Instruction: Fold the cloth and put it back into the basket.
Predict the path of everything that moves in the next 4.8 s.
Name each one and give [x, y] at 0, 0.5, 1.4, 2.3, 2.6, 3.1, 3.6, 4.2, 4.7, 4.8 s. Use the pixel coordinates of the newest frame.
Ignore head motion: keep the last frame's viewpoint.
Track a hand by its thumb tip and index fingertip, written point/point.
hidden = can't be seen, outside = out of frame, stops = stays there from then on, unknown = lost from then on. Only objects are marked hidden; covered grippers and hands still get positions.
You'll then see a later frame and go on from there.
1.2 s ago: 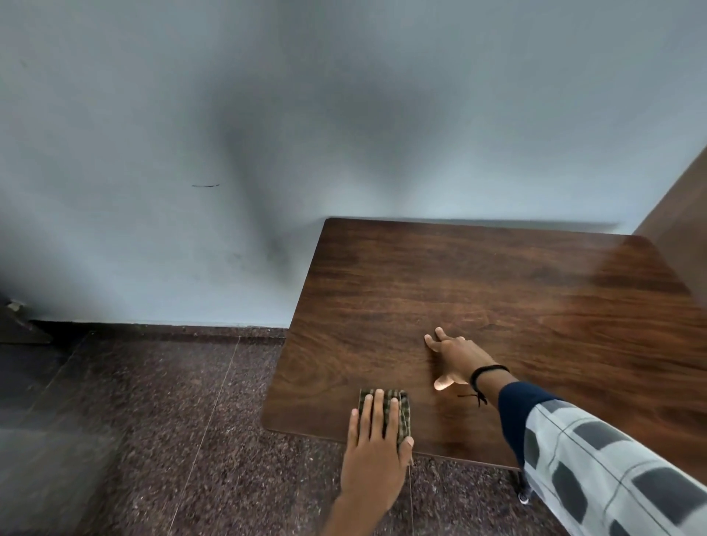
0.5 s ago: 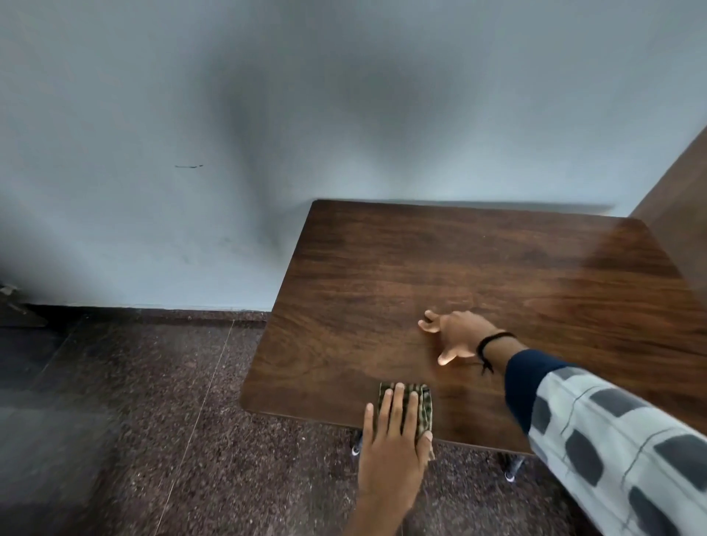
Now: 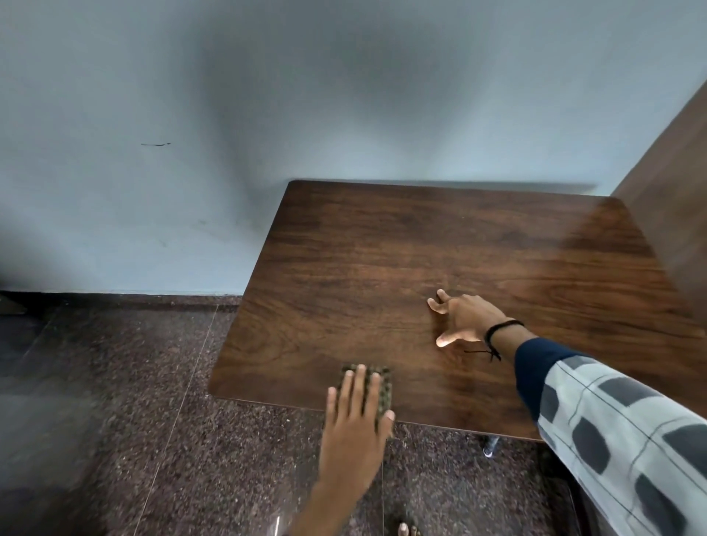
green checkered cloth: [367, 389] [430, 408] [463, 209] outside outside outside outside outside outside outside
left hand: [390, 413]/[371, 380] [431, 431]/[446, 400] [458, 224]/[449, 200] outside outside outside outside outside outside outside
right hand: [438, 343]/[429, 297] [445, 337]/[437, 303] [483, 205]/[475, 196] outside outside outside outside outside outside outside

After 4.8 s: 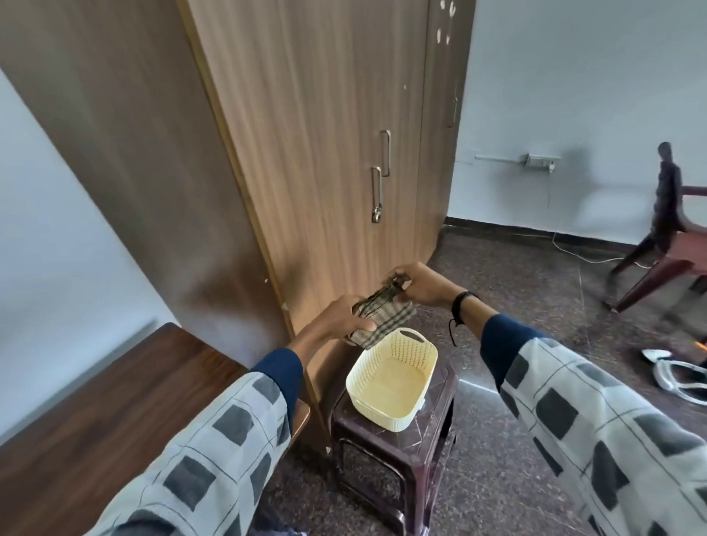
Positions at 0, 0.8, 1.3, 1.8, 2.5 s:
green checkered cloth: [381, 314] [394, 318] [396, 352] [404, 360] [406, 362]
left hand: [378, 329]/[373, 314] [382, 323]/[390, 319] [389, 354]/[389, 339] [392, 359]/[397, 354] [384, 366]/[389, 359]
right hand: [400, 302]/[388, 289] [411, 324]/[408, 323] [413, 365]/[408, 359] [410, 377]/[409, 371] [407, 376]/[403, 376]

